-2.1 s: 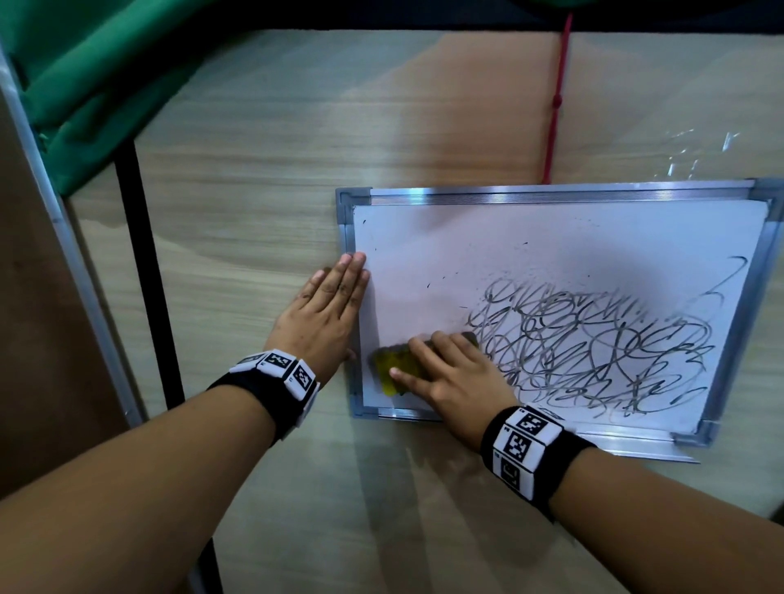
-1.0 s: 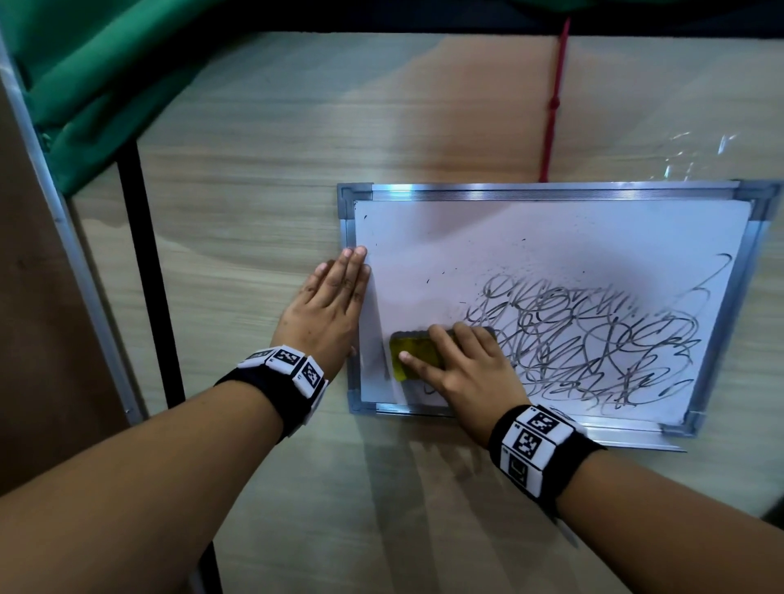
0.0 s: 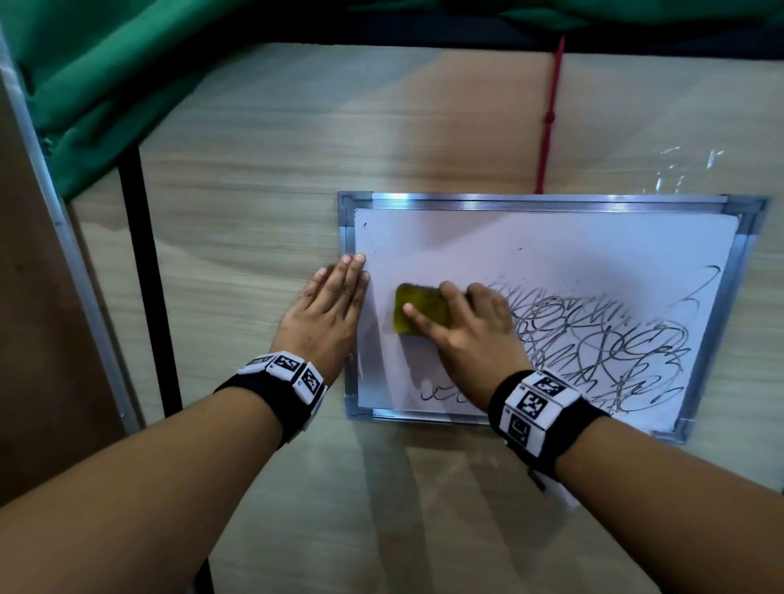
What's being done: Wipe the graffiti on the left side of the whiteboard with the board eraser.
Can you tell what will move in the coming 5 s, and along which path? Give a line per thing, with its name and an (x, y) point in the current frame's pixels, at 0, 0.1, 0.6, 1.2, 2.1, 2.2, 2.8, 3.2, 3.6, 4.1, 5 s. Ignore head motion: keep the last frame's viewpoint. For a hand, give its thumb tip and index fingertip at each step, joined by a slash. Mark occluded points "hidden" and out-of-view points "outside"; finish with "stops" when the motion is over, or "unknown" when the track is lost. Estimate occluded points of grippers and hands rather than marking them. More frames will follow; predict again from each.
yellow board eraser: (440, 311) (453, 287) (458, 294) (520, 275) (502, 289) (491, 291) (472, 340) (481, 288) (471, 324) (460, 381) (462, 397)
left hand: (356, 340)/(359, 265) (356, 338)/(360, 265) (353, 331)/(359, 265) (339, 349)/(352, 272) (344, 346)/(356, 270) (345, 344)/(356, 269) (347, 343)/(357, 270) (337, 344)/(353, 270) (347, 330)/(358, 266) (349, 324)/(360, 267) (345, 335)/(358, 271)
right hand: (445, 340)/(413, 303) (460, 316)/(434, 275) (470, 323)/(441, 280) (512, 309)/(502, 263) (509, 326)/(487, 276) (503, 327)/(477, 280) (487, 372)/(452, 332) (489, 319)/(485, 267) (480, 355)/(458, 308) (465, 401)/(435, 374) (470, 418)/(437, 391)

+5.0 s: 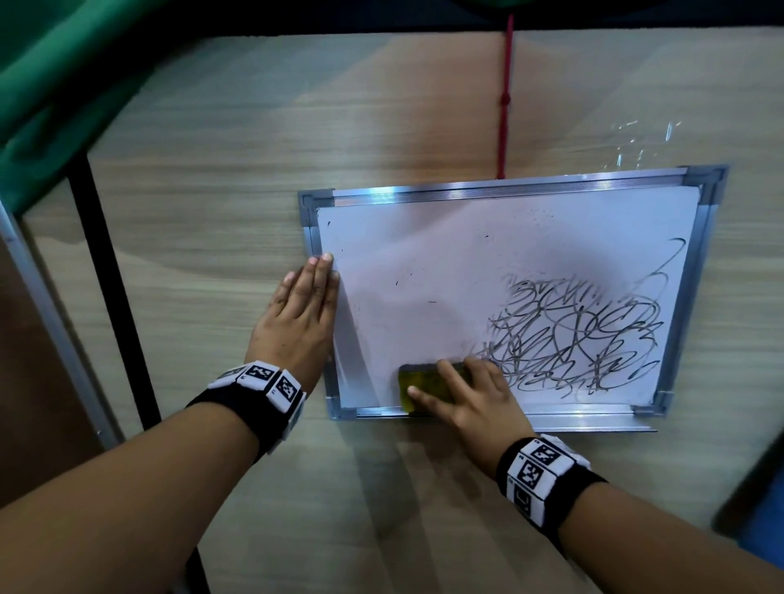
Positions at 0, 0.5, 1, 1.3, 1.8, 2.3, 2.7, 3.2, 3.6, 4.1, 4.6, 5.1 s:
yellow board eraser: (441, 388) (470, 348) (462, 343) (456, 317) (454, 342) (476, 329) (487, 304) (506, 286) (521, 296) (508, 299) (481, 335) (474, 363)
left hand: (318, 334)/(325, 268) (309, 345)/(324, 274) (407, 347)/(411, 260) (401, 342)/(411, 260) (403, 343)/(410, 260) (399, 342)/(410, 261) (402, 343)/(411, 262) (401, 339)/(411, 262) (397, 347)/(408, 265) stops
right hand: (449, 409)/(415, 384) (482, 382)/(454, 337) (472, 379)/(447, 333) (464, 347)/(441, 306) (466, 371)/(439, 331) (486, 359)/(461, 315) (492, 338)/(477, 290) (504, 321)/(493, 274) (517, 329)/(507, 283) (509, 332)/(500, 286) (498, 366)/(469, 326) (485, 391)/(455, 357)

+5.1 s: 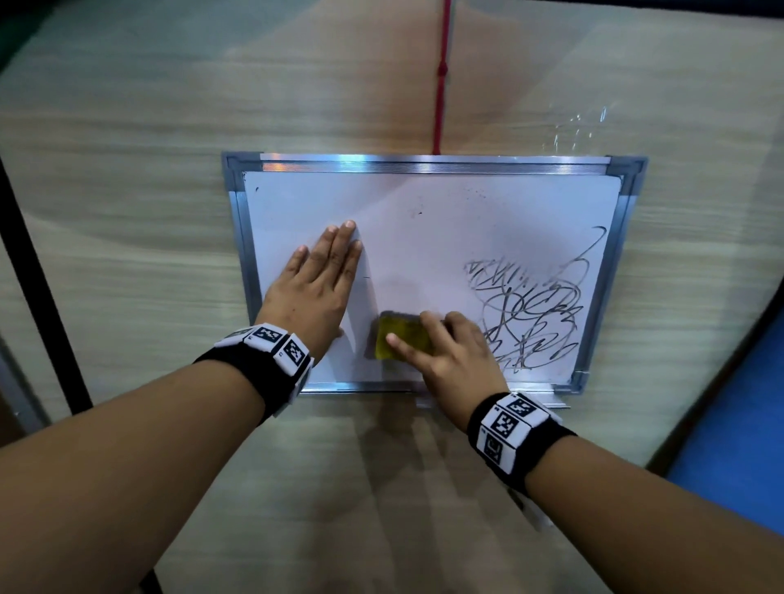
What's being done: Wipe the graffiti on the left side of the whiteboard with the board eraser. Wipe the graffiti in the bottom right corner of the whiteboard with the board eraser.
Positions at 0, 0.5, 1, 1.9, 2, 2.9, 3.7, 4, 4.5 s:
yellow board eraser: (416, 339) (426, 362) (459, 343) (439, 324) (433, 305) (413, 273) (457, 239) (469, 262) (479, 262)
right hand: (427, 367)/(397, 333) (432, 380)/(407, 349) (463, 373)/(443, 333) (443, 358)/(420, 317) (439, 337)/(422, 295) (419, 307)/(407, 266) (446, 275)/(454, 225) (459, 293)/(467, 242) (465, 298)/(468, 251)

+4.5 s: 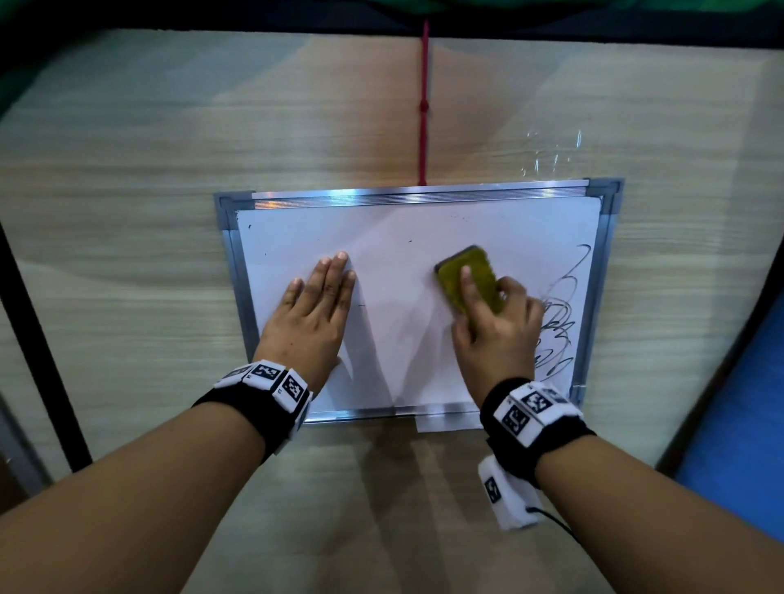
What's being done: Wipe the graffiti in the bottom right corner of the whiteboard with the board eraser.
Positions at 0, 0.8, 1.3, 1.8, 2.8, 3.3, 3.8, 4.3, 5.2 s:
yellow board eraser: (470, 284) (449, 309) (467, 285) (492, 266) (485, 283) (520, 272) (578, 269) (563, 278) (517, 279)
left hand: (333, 346)/(343, 269) (336, 352)/(342, 269) (401, 335)/(406, 251) stops
right hand: (459, 320)/(459, 274) (451, 340)/(436, 294) (463, 317)/(462, 270) (487, 299)/(492, 250) (483, 310)/(480, 264) (509, 300)/(514, 253) (543, 286)/(575, 244) (537, 299)/(567, 256) (508, 307)/(521, 260)

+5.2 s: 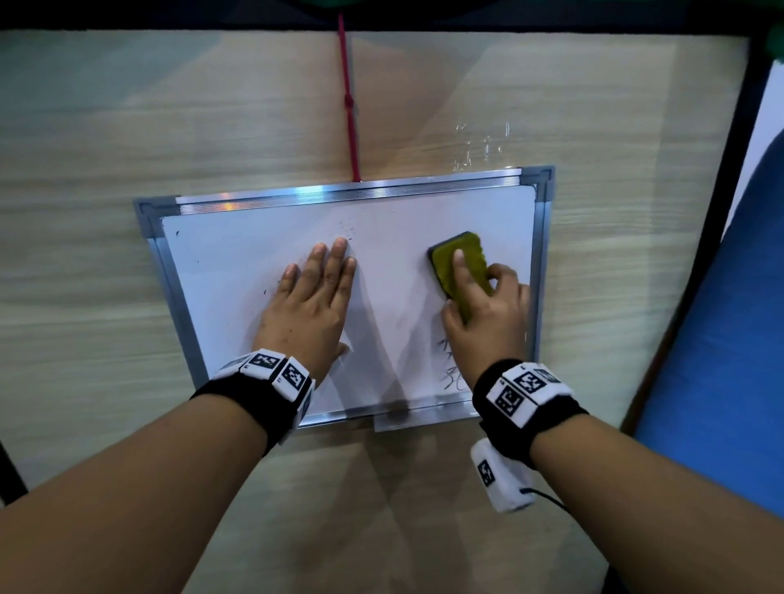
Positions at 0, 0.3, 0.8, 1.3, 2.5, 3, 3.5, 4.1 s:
yellow board eraser: (462, 272) (484, 270) (484, 282) (468, 305) (430, 333) (423, 357) (451, 351) (465, 332)
right hand: (455, 300)/(463, 252) (470, 300)/(480, 252) (469, 306)/(486, 261) (460, 332)/(463, 287) (438, 364)/(417, 323) (432, 387)/(408, 348) (455, 384)/(436, 342) (466, 363)/(457, 319)

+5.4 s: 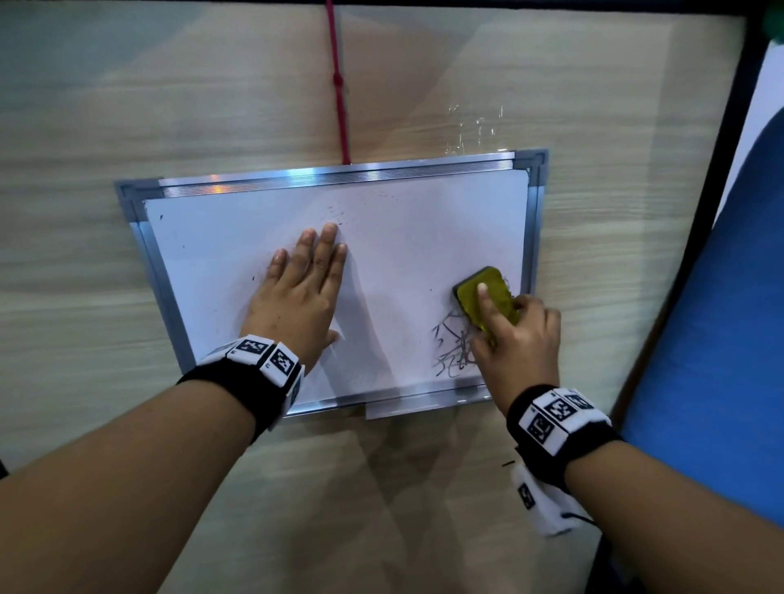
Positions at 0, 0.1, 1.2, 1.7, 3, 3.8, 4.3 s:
yellow board eraser: (488, 304) (470, 299) (505, 320) (505, 291) (461, 308) (470, 310) (481, 334)
left hand: (341, 330)/(337, 241) (341, 330)/(335, 241) (341, 330)/(335, 242) (340, 331)/(336, 242) (338, 333)/(337, 244) (403, 310)/(428, 249) (401, 314)/(426, 251)
right hand: (480, 333)/(478, 291) (464, 329)/(462, 283) (488, 343)/(499, 300) (487, 315)/(501, 271) (465, 334)/(451, 295) (454, 337)/(473, 287) (453, 344)/(489, 303)

